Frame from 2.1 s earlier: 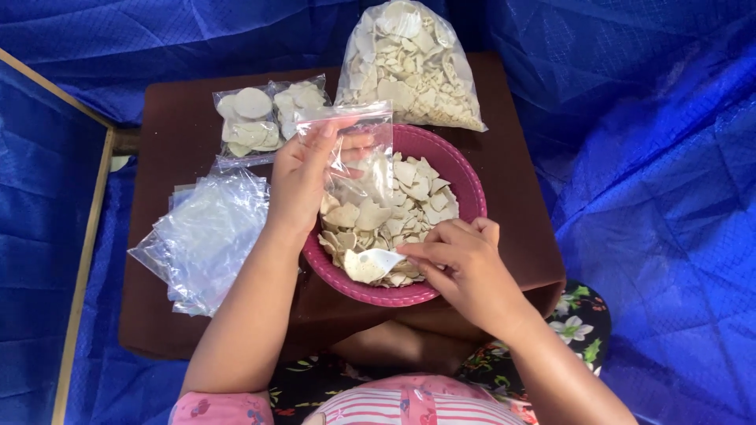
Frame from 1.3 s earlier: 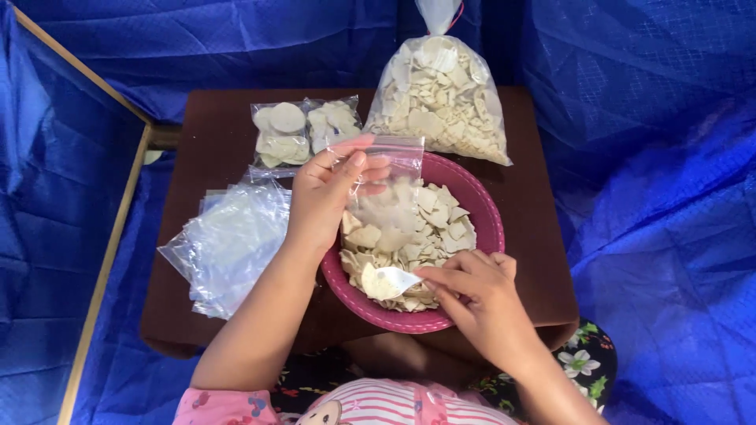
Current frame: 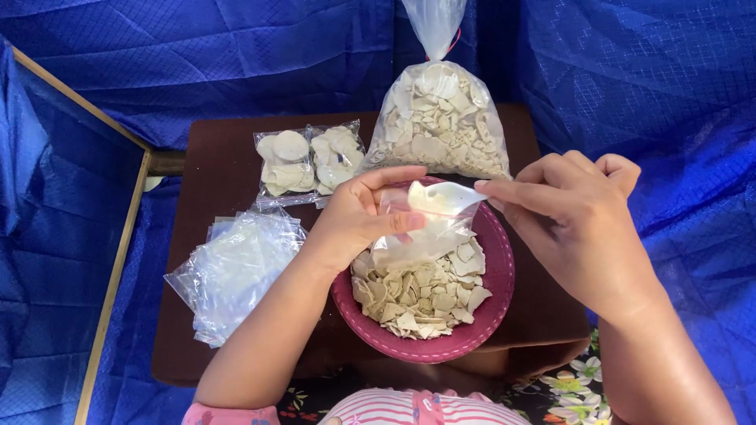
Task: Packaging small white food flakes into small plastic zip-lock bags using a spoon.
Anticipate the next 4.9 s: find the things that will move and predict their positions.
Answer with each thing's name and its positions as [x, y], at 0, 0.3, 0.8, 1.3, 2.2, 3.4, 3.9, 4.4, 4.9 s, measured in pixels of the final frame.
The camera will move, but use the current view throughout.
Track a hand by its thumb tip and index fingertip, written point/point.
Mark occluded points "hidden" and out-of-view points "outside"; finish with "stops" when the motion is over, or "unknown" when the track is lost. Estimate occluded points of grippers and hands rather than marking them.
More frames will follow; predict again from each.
white plastic spoon: [465, 196] [457, 205] [454, 196] [452, 201] [517, 206] [461, 235] [459, 233] [475, 254] [478, 240]
small clear zip-lock bag: [423, 228] [415, 225] [414, 226] [415, 229] [402, 221] [389, 207] [385, 198] [380, 222] [400, 225]
left hand: [418, 225]/[422, 172] [418, 208]/[418, 168] [416, 212]/[411, 185] [405, 217]/[411, 194] [391, 217]/[399, 201] [379, 194]/[390, 189] [377, 187]/[389, 187] [367, 195]/[384, 186] [376, 185]/[397, 185]
right hand: [495, 213]/[477, 195] [488, 223]/[462, 194] [497, 221]/[465, 186] [488, 229]/[461, 193] [552, 220]/[546, 210] [490, 242]/[468, 236] [478, 236]/[474, 235] [493, 259]/[486, 253] [494, 248]/[488, 240]

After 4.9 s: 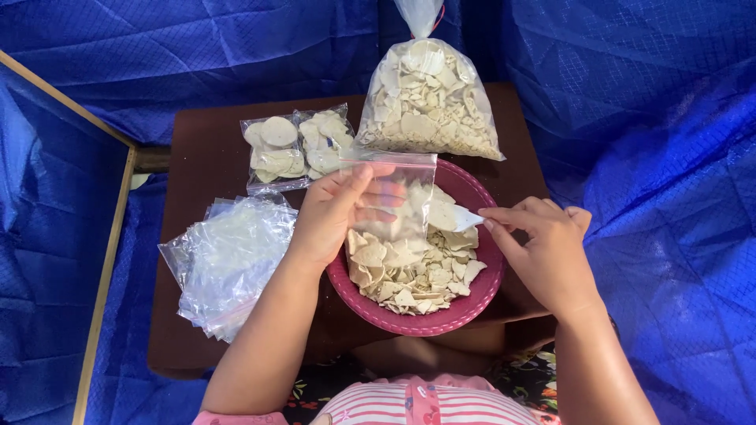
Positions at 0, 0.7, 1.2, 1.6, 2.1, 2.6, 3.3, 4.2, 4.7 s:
white plastic spoon: [471, 220] [500, 184] [442, 171] [432, 188] [401, 198] [410, 196] [406, 211] [398, 208] [400, 214]
small clear zip-lock bag: [392, 208] [395, 219] [399, 220] [398, 217] [395, 222] [397, 222] [392, 224] stops
left hand: [367, 168]/[388, 168] [389, 212]/[386, 157] [389, 210]/[386, 163] [381, 189]/[384, 174] [375, 188]/[376, 179] [376, 192]/[379, 183] [375, 190]/[384, 187] [369, 183]/[379, 185] [368, 184]/[379, 182]
right hand: [487, 226]/[481, 218] [521, 193]/[517, 182] [464, 177]/[453, 169] [461, 190]/[445, 182] [445, 204]/[415, 189] [454, 203]/[414, 200] [450, 211]/[432, 198] [440, 215]/[403, 185] [450, 220]/[408, 198]

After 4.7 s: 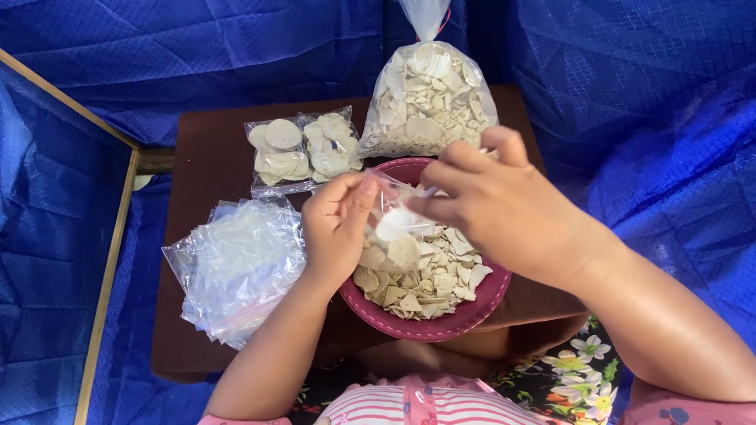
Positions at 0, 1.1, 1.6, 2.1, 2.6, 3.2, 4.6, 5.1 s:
white plastic spoon: [406, 217] [498, 207] [459, 202] [461, 210] [496, 179] [447, 188] [410, 216] [412, 218]
small clear zip-lock bag: [395, 224] [394, 215] [392, 212] [398, 235] stops
left hand: [373, 186]/[384, 185] [395, 204]/[402, 185] [379, 179]/[385, 189] [389, 186]/[405, 193] [397, 210]/[391, 164] [398, 216]/[393, 167] [389, 197]/[378, 199] [383, 193]/[373, 193]
right hand: [457, 223]/[414, 200] [524, 216]/[518, 204] [483, 204]/[476, 199] [481, 215]/[475, 209] [520, 188]/[515, 176] [475, 194]/[462, 181] [441, 223]/[433, 206] [443, 224]/[440, 206]

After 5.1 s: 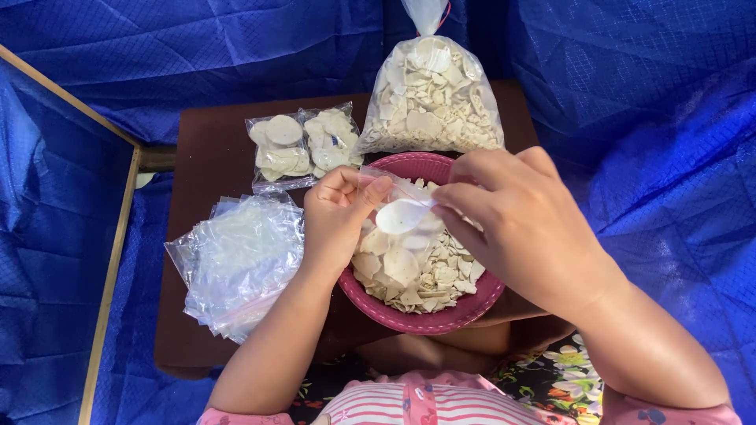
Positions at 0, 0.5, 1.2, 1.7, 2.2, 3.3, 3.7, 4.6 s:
white plastic spoon: [413, 213] [410, 220] [436, 191] [438, 191] [438, 189] [476, 163] [487, 196] [458, 213]
small clear zip-lock bag: [397, 234] [397, 233] [425, 217] [426, 212] [424, 210] [399, 228] [390, 210] [388, 204]
left hand: [384, 189]/[374, 189] [385, 188]/[375, 189] [424, 234]/[421, 230] [409, 221]/[417, 207] [418, 241]/[417, 188] [399, 202]/[401, 188] [385, 182]/[393, 174] [381, 167]/[394, 169]
right hand: [444, 218]/[441, 200] [435, 226]/[432, 199] [468, 197]/[463, 179] [469, 196]/[463, 177] [469, 193]/[462, 176] [510, 171]/[506, 159] [515, 205]/[507, 191] [484, 221]/[477, 219]

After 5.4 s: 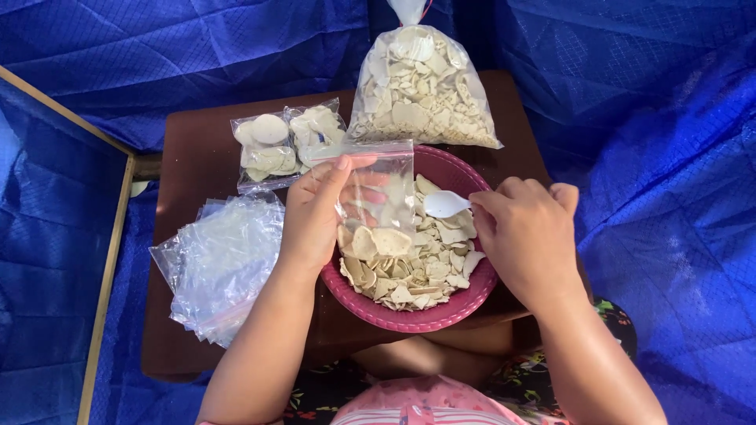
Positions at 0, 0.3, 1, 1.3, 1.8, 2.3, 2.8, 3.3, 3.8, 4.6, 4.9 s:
white plastic spoon: [456, 204] [447, 199] [441, 187] [439, 202] [453, 209] [454, 215] [432, 204] [439, 191] [421, 207] [420, 201] [462, 168]
left hand: [344, 157]/[368, 160] [342, 156]/[362, 165] [344, 157]/[363, 170] [350, 157]/[365, 169] [350, 155]/[365, 165] [350, 158]/[369, 156] [354, 160]/[371, 155] [348, 161]/[367, 150] [354, 164]/[371, 154] [341, 156]/[369, 151] [374, 187]/[364, 149]
right hand: [479, 207]/[475, 202] [471, 203]/[467, 198] [466, 187]/[458, 188] [466, 202]/[460, 200] [478, 214]/[475, 207] [481, 219]/[473, 209] [462, 207]/[453, 198] [466, 191]/[457, 189] [447, 205]/[439, 197] [446, 205]/[437, 196] [487, 174]/[480, 164]

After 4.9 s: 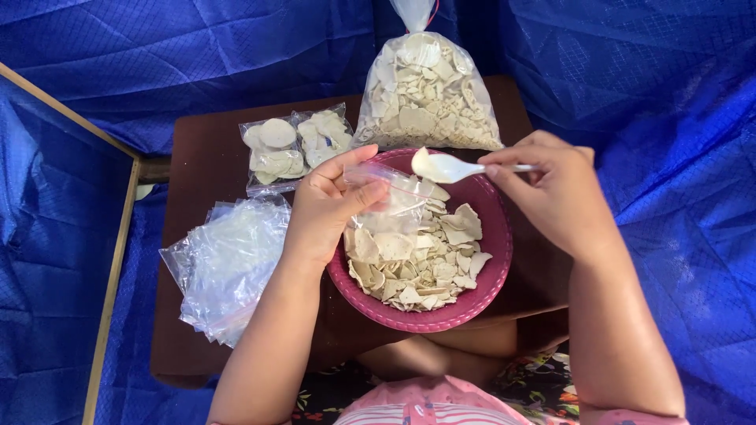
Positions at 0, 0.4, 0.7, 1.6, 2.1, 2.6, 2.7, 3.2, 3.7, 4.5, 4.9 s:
white plastic spoon: [468, 169] [444, 153] [426, 163] [394, 191] [390, 199] [390, 203] [391, 198] [417, 160] [413, 160] [433, 143] [503, 155]
small clear zip-lock bag: [385, 214] [385, 213] [387, 212] [385, 220] [387, 218] [387, 216] [390, 211] [408, 182] [404, 182] [394, 202] [355, 174]
left hand: [381, 188]/[371, 150] [384, 198]/[375, 148] [382, 189]/[376, 151] [378, 187]/[371, 160] [374, 184]/[367, 161] [378, 188]/[376, 150] [395, 213]/[393, 154] [397, 238]/[396, 166] [400, 218]/[401, 200] [376, 220]/[388, 176] [323, 157]/[330, 144]
right hand: [493, 176]/[486, 165] [472, 155]/[466, 150] [456, 165]/[443, 161] [424, 199]/[414, 185] [413, 194]/[414, 183] [413, 197]/[414, 187] [418, 191]/[418, 184] [445, 164]/[445, 147] [443, 165]/[443, 148] [460, 152]/[460, 133] [522, 170]/[528, 154]

